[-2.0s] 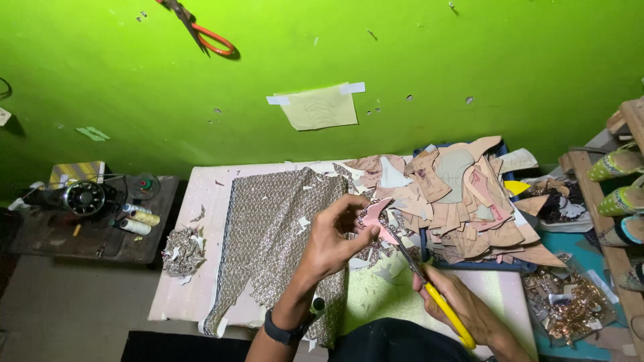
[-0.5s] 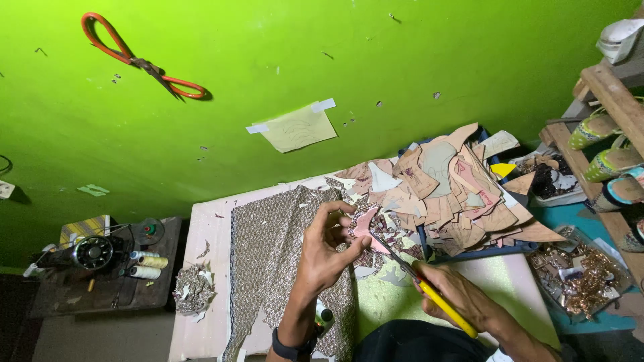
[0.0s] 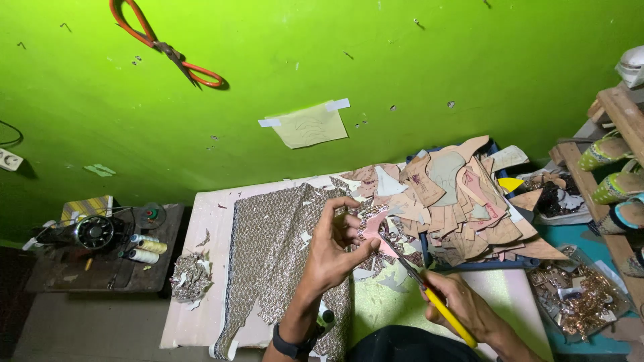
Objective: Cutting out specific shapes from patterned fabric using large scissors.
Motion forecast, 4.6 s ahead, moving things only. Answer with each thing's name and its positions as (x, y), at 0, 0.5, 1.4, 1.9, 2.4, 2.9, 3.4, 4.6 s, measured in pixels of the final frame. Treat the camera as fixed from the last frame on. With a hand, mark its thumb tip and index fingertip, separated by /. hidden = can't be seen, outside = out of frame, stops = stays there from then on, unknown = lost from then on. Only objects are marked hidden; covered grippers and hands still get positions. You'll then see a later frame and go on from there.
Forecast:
large scissors with yellow and red handles: (423, 285) (424, 284) (425, 281) (439, 269) (447, 233) (439, 241) (453, 267) (444, 323)
pink template with patterned fabric piece: (374, 230) (375, 230) (383, 238) (376, 237) (400, 268) (401, 272) (375, 273) (368, 300)
left hand: (375, 242)/(358, 207) (377, 242)/(356, 204) (385, 249)/(359, 201) (377, 252)/(360, 217) (401, 282)/(394, 252) (398, 266)/(397, 258) (370, 262)/(373, 252) (375, 301)/(384, 292)
right hand: (414, 310)/(431, 298) (427, 308)/(430, 292) (421, 311)/(432, 288) (428, 283)/(428, 277) (411, 261)/(425, 254) (411, 258)/(425, 252) (445, 283)/(451, 278) (461, 352)/(453, 333)

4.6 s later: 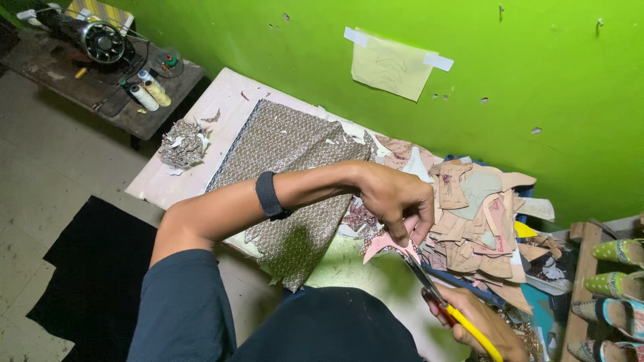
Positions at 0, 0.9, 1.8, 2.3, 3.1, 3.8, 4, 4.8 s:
large scissors with yellow and red handles: (441, 301) (437, 304) (432, 300) (430, 298) (438, 292) (432, 270) (434, 277) (425, 268)
pink template with patterned fabric piece: (390, 244) (385, 248) (388, 253) (392, 256) (407, 197) (385, 201) (386, 204) (396, 218)
left hand: (398, 248)/(410, 246) (395, 252)/(406, 251) (400, 256)/(410, 257) (402, 260)/(414, 260) (405, 202)/(417, 198) (379, 196)/(381, 184) (380, 197)/(382, 186) (391, 214)/(387, 204)
right hand: (457, 328)/(435, 313) (451, 332)/(441, 315) (448, 326)/(437, 315) (446, 324)/(435, 309) (446, 326)/(423, 299) (428, 288)/(432, 278) (428, 299)/(436, 287) (406, 286)/(430, 263)

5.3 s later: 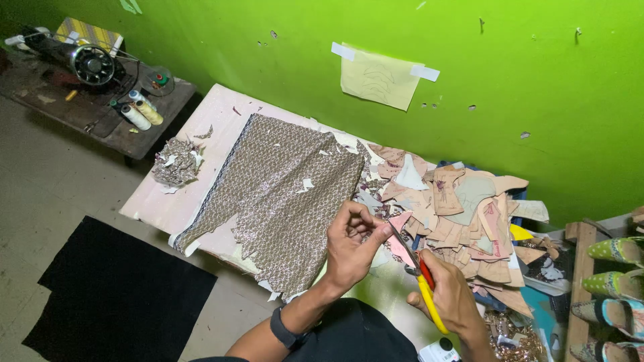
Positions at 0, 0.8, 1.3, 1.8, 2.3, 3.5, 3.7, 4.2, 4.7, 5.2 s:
large scissors with yellow and red handles: (421, 276) (412, 273) (402, 267) (416, 255) (470, 244) (433, 240) (451, 240) (446, 239) (452, 239) (456, 238)
pink template with patterned fabric piece: (395, 234) (396, 236) (390, 227) (393, 227) (401, 225) (393, 228) (399, 246) (402, 251) (409, 254) (410, 256)
left hand: (388, 228)/(373, 222) (387, 229)/(370, 227) (381, 227)/(363, 228) (381, 225)/(364, 225) (388, 225)/(370, 218) (381, 229)/(371, 221) (395, 247)/(385, 235) (401, 258)/(409, 243) (400, 266)/(407, 239) (401, 271)/(412, 247)
right hand: (403, 297)/(422, 268) (398, 298)/(410, 275) (390, 288)/(397, 272) (407, 279)/(398, 256) (415, 244)/(433, 236) (411, 250)/(420, 247) (414, 245)/(428, 242) (413, 244)/(431, 239) (419, 242)/(435, 240) (421, 245)/(437, 237)

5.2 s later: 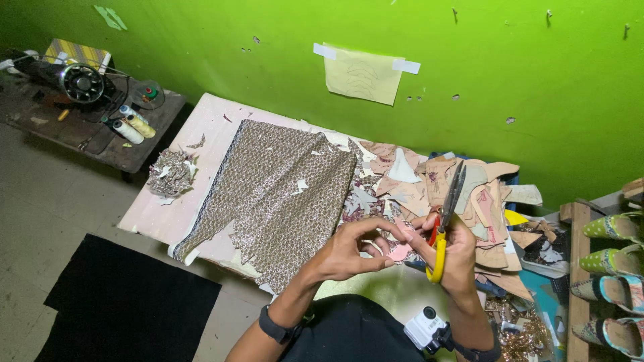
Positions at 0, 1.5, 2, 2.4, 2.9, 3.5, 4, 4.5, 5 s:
large scissors with yellow and red handles: (443, 227) (441, 230) (437, 233) (431, 239) (408, 263) stops
pink template with patterned fabric piece: (399, 247) (393, 229) (388, 226) (378, 218) (372, 211) (375, 214) (375, 214) (380, 216) (381, 218)
left hand: (391, 263)/(400, 238) (395, 232)/(392, 223) (390, 230)/(389, 220) (381, 224)/(377, 213) (374, 215)/(370, 207) (379, 220)/(374, 210) (380, 220)/(374, 210) (383, 221)/(377, 212) (384, 223)/(377, 214)
right hand: (410, 237)/(425, 227) (408, 236)/(424, 233) (407, 239)/(423, 235) (408, 244)/(421, 240) (401, 270)/(400, 274) (396, 273)/(393, 276) (396, 273)/(397, 278) (399, 273)/(396, 272) (400, 276)/(395, 273)

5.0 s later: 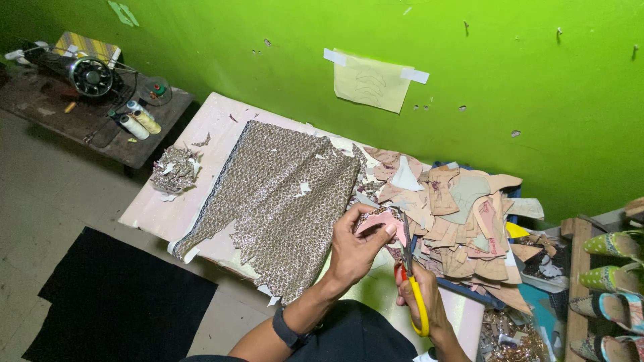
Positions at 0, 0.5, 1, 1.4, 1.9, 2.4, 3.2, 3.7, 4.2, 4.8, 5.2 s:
large scissors with yellow and red handles: (410, 270) (410, 271) (410, 270) (432, 253) (442, 248) (432, 262) (411, 277) (411, 277) (412, 276) (413, 272) (419, 265)
pink template with patterned fabric piece: (387, 223) (387, 226) (386, 223) (382, 226) (396, 242) (385, 232) (385, 231) (384, 231) (384, 233) (393, 236) (391, 234)
left hand: (390, 229)/(383, 219) (393, 231)/(386, 222) (391, 229)/(384, 220) (390, 234)/(386, 221) (400, 250)/(396, 240) (390, 231)/(387, 229) (390, 230)/(386, 229) (389, 230)/(385, 230) (391, 233)/(386, 232) stops
right hand: (404, 282)/(398, 279) (407, 285)/(399, 278) (405, 287)/(400, 286) (421, 264)/(413, 263) (410, 255)/(422, 251) (412, 267)/(421, 267) (405, 283)/(400, 288) (405, 284)/(402, 291) (401, 282)/(406, 287) (409, 286)/(401, 284) (405, 275)/(406, 278)

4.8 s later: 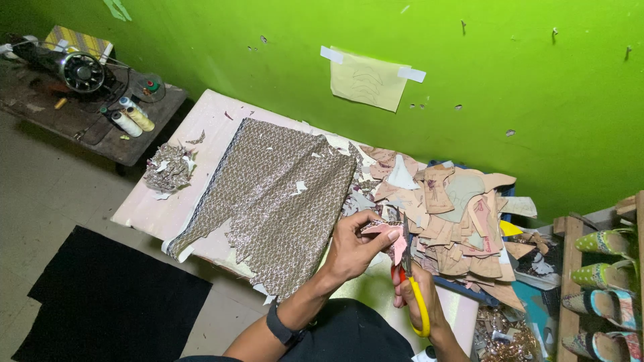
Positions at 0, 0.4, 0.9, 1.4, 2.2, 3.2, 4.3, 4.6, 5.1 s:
large scissors with yellow and red handles: (409, 271) (415, 264) (438, 252) (434, 251) (403, 267) stops
pink template with patterned fabric piece: (389, 235) (388, 233) (392, 253) (399, 240) (384, 222) (384, 223) (387, 230) (394, 232) (398, 232)
left hand: (394, 233)/(392, 231) (392, 232)/(387, 232) (396, 258)/(391, 251) (399, 242)/(395, 237) (383, 222)/(381, 217) (384, 224)/(382, 219) (387, 232)/(382, 224) (393, 235)/(388, 225) (396, 235)/(391, 227)
right hand: (405, 285)/(396, 283) (401, 274)/(401, 277) (405, 259)/(416, 254) (403, 254)/(416, 253) (399, 269)/(388, 273) (401, 273)/(398, 285) (397, 277)/(405, 283) (403, 279)/(397, 273) (407, 279)/(392, 277)

